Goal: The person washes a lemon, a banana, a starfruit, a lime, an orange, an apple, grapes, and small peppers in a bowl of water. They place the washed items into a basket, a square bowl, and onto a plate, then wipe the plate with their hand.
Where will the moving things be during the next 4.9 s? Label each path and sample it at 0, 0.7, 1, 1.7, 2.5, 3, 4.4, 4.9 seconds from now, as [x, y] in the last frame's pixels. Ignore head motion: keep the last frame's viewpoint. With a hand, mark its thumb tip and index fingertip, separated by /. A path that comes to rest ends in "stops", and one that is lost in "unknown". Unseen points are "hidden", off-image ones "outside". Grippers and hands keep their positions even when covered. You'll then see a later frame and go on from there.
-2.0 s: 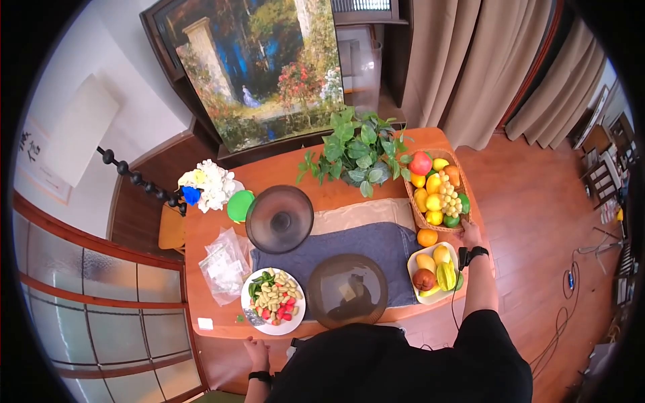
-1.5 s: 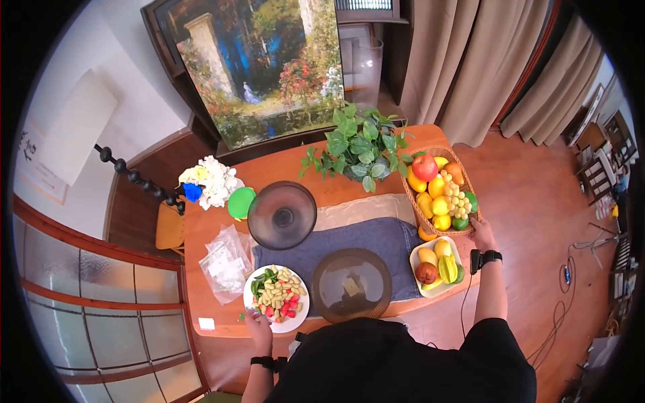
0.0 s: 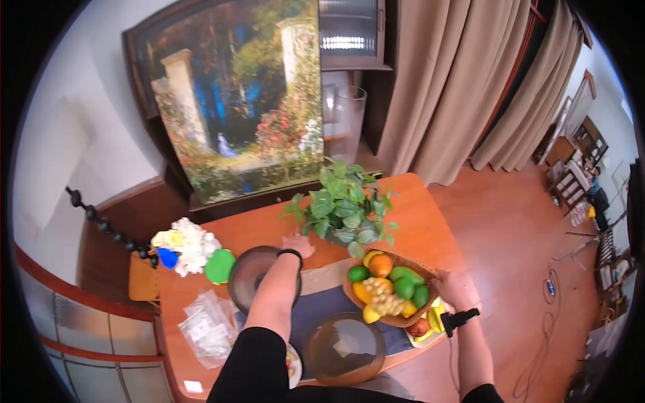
wicker basket: [391, 289] [394, 281] [386, 265] [372, 277] [366, 293] [366, 296] [450, 245] [436, 230]
bright red apple: hidden [331, 275] [329, 283] [329, 289] hidden hidden [321, 291] [316, 291]
left hand: [312, 247]/[305, 238] [333, 278]/[325, 268] [331, 271]/[322, 263] [322, 267]/[328, 265] [312, 284]/[316, 277] [307, 285]/[315, 282] [333, 300]/[323, 280] [291, 352]/[281, 339]
right hand: [438, 280]/[438, 271] [435, 276]/[434, 268] [421, 273]/[421, 260] [408, 301]/[418, 278] [401, 317]/[410, 294] [397, 323]/[403, 304] [464, 285]/[468, 269] [446, 251]/[441, 254]

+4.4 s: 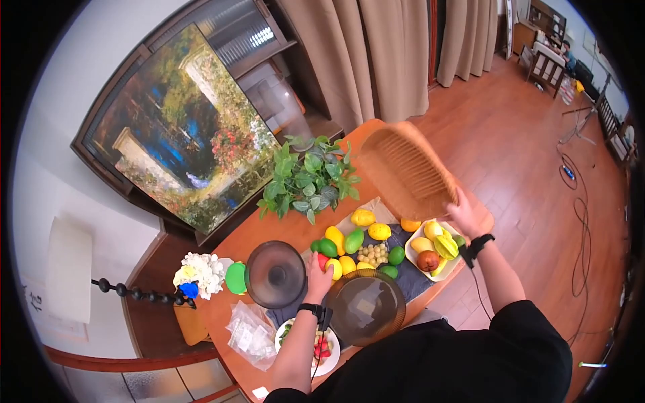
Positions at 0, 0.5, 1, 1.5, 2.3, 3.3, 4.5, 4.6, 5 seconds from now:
orange: [410, 223] [410, 223] [408, 221] [369, 238] stops
yellow starfruit: [446, 246] [446, 246] [446, 246] [446, 246] [445, 243] [391, 241] [341, 252] stops
green mango: [459, 243] [459, 243] [459, 243] [459, 243] [458, 241] [396, 230] [352, 236] stops
left hand: [332, 266]/[316, 251] [312, 326]/[300, 317] [316, 340]/[306, 332] [300, 349]/[289, 342] [304, 335]/[294, 326] [305, 344]/[294, 336] [299, 338]/[290, 330] [299, 335]/[289, 327] [297, 351]/[287, 345]
right hand: [446, 203]/[445, 186] [427, 177]/[424, 182] [413, 226]/[410, 207] [372, 250]/[371, 226] [446, 253]/[458, 235] [394, 253]/[398, 236] [434, 236]/[447, 220] [429, 232]/[442, 215] [419, 213]/[424, 203]

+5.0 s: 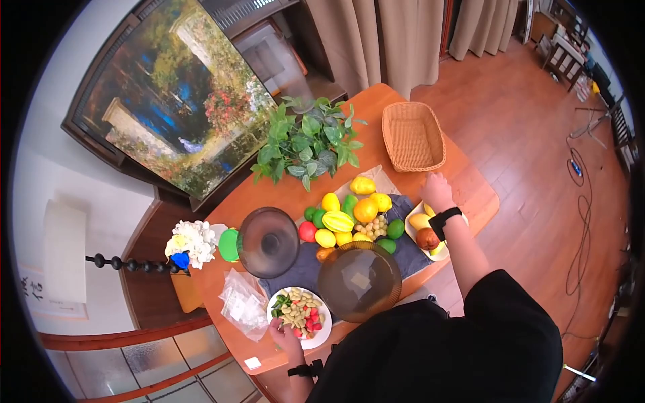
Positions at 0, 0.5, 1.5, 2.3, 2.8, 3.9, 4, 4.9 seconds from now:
pale yellow lemon: [429, 209] [433, 206] [428, 196] [401, 195] stops
yellow banana: [437, 248] [437, 248] [437, 248] [437, 248] [436, 220] [346, 202] [344, 202] [343, 214]
yellow mango: [419, 222] [419, 222] [419, 222] [419, 222] [418, 225] [343, 218] [340, 217] [343, 232]
right hand: [423, 187]/[429, 177] [429, 224]/[445, 203] [425, 204]/[435, 191] [434, 201]/[442, 188] [424, 230]/[431, 213] [355, 230]/[350, 206] [349, 229]/[348, 204] [354, 233]/[351, 221]

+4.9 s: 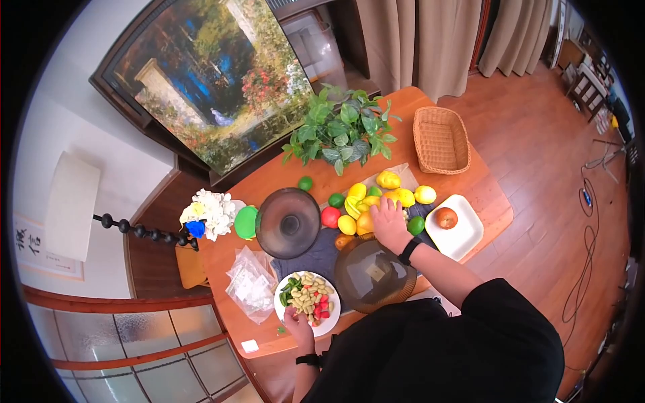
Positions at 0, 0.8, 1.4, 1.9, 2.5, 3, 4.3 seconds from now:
yellow banana: [372, 201] [387, 214] stops
brownish-red apple: [446, 218] [447, 214] [427, 211] [416, 207] [413, 210] [409, 212] [409, 215]
left hand: [301, 315]/[291, 306] [301, 314]/[293, 308] [298, 318]/[288, 311] [298, 320]/[291, 315] [277, 331]/[270, 329] [299, 332]/[298, 331] [288, 326]/[285, 318]
right hand: [380, 221]/[378, 209] [452, 224]/[461, 213] [433, 222]/[439, 199] [421, 219]/[428, 196] [423, 211]/[427, 196] [420, 212]/[424, 196] [383, 242]/[382, 222]

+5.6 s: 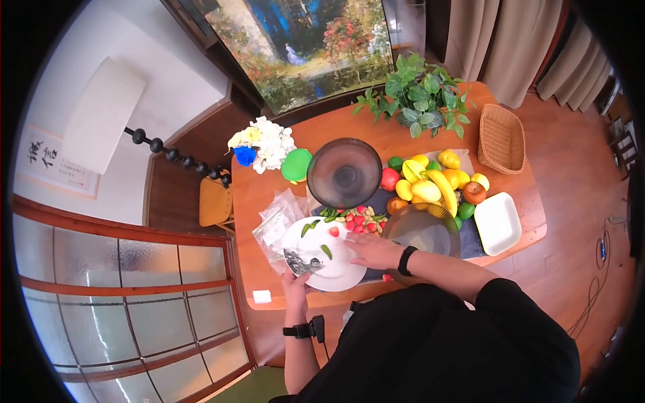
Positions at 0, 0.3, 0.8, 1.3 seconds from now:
round white plate: [324, 254] [326, 256] [322, 258] [299, 269]
left hand: [307, 272]/[305, 263] [310, 273]/[308, 263] [305, 276]/[304, 266] [285, 291]/[282, 281]
right hand: [353, 261]/[346, 242] [335, 273]/[318, 263] [331, 251]/[317, 238] [375, 289]/[374, 288]

